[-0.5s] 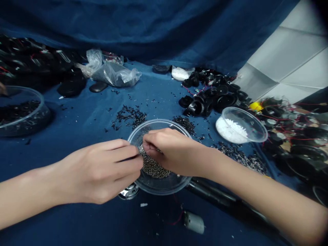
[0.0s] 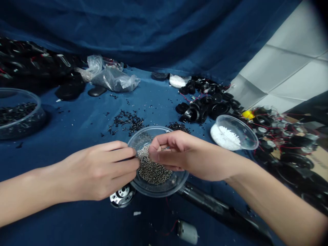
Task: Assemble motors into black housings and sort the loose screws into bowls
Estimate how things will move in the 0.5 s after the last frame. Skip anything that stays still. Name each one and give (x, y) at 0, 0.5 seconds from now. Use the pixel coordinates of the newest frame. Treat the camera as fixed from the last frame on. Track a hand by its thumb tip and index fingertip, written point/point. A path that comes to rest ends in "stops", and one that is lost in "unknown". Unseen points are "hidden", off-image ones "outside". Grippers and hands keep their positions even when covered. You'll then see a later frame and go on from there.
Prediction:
right hand: (150, 164)/(159, 164) (172, 156)/(177, 164)

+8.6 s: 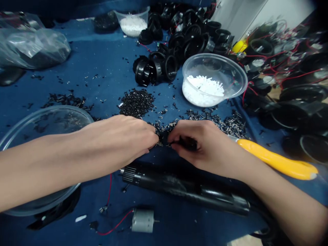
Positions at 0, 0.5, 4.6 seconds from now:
right hand: (181, 146)/(170, 147) (182, 131)/(174, 133) (242, 167)/(239, 170)

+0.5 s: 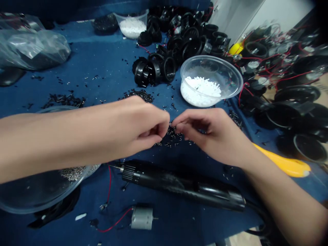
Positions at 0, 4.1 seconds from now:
right hand: (180, 130)/(172, 132) (237, 165)/(235, 168)

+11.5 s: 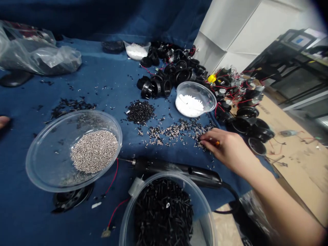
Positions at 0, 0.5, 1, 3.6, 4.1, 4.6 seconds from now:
clear bowl of silver screws: (75, 150) (75, 150) (75, 150) (53, 156) outside outside
clear bowl of long black screws: (167, 215) (167, 215) (167, 215) outside (76, 227) (76, 227)
handful of loose black screws: (72, 107) (72, 107) (72, 107) (72, 107) (81, 118) (89, 121)
right hand: (204, 142)/(200, 143) (201, 140)/(203, 144) (198, 137)/(200, 137) outside (68, 133)/(71, 108) (59, 132)/(59, 113)

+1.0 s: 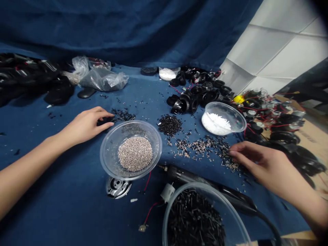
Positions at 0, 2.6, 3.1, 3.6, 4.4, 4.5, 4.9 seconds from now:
clear bowl of silver screws: (131, 150) (113, 150) (65, 151) outside stops
clear bowl of long black screws: (202, 221) (113, 225) (120, 211) stops
handful of loose black screws: (122, 115) (122, 115) (125, 123) (128, 126) (130, 128) (128, 127) (125, 126)
left hand: (114, 123)/(114, 118) (86, 140)/(98, 134) unknown
right hand: (231, 154)/(232, 154) (135, 230)/(125, 230) (123, 134)/(124, 115) (114, 132)/(114, 118) (122, 111)/(116, 109) (124, 114)/(115, 112) (119, 124)/(112, 121)

